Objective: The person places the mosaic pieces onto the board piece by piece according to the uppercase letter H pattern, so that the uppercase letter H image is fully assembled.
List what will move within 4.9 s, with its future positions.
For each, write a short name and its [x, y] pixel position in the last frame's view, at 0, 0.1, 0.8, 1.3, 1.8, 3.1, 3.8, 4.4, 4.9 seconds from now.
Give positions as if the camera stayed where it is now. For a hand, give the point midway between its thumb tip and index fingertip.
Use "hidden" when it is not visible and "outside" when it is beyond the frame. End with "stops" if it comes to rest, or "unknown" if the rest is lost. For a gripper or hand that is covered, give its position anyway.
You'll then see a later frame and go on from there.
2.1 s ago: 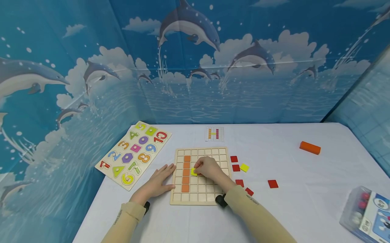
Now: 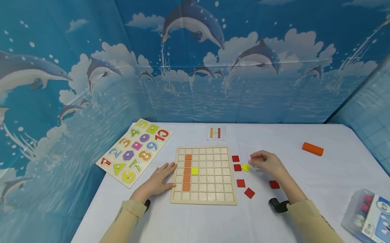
yellow square tile: [246, 167] [246, 167] [246, 168] [245, 167] [247, 167] [210, 165] [203, 170] stops
right hand: [255, 159] [255, 160] [252, 164] [252, 167] [254, 169] [216, 163] [208, 169] [208, 170] [211, 166]

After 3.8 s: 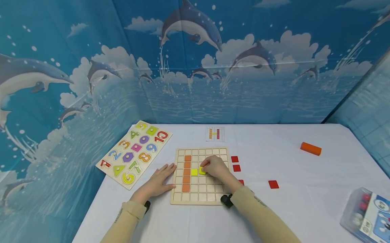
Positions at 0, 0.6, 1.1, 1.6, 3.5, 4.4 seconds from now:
right hand: [208, 169] [207, 171] [210, 167] [230, 162] [243, 180] [246, 182]

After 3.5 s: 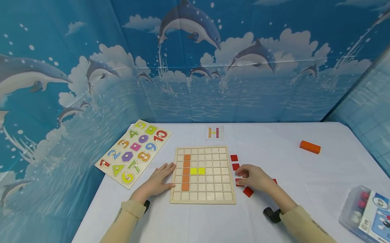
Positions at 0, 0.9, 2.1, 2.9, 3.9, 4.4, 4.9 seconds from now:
red square tile: [239, 182] [240, 179] [232, 170] [212, 154] [208, 157] stops
right hand: [242, 179] [245, 181] [237, 169] [217, 153] [214, 155] [218, 152] [234, 148]

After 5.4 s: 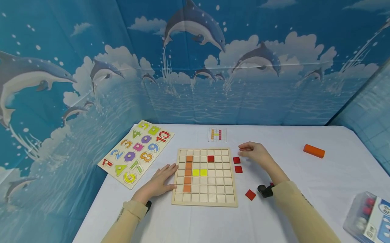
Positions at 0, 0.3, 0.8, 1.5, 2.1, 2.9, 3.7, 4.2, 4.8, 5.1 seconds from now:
red square tile: [236, 160] [236, 160] [236, 160] [237, 157] [239, 157] [216, 158] [210, 166] stops
right hand: [244, 150] [245, 150] [243, 152] [241, 160] [244, 160] [221, 158] [216, 165] [217, 164] [239, 163] [243, 165]

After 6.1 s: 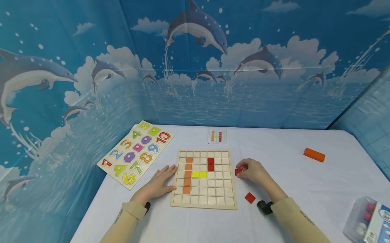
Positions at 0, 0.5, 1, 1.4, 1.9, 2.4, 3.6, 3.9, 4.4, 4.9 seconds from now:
red square tile: [238, 171] [240, 171] [233, 169] [219, 169] [211, 173] stops
right hand: [243, 172] [245, 174] [240, 170] [226, 169] [218, 171] [217, 173] [218, 176] [219, 175] [241, 175] [257, 187]

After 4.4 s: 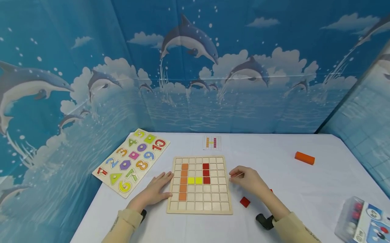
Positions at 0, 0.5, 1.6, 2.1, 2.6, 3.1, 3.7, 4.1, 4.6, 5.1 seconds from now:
red square tile: [245, 202] [245, 202] [244, 200] [246, 198] [246, 198] [230, 186] [211, 181] [208, 183] [207, 187] [206, 188]
right hand: [235, 178] [251, 190] [247, 200] [249, 201] [249, 201] [237, 186] [217, 180] [214, 183] [213, 186] [213, 187]

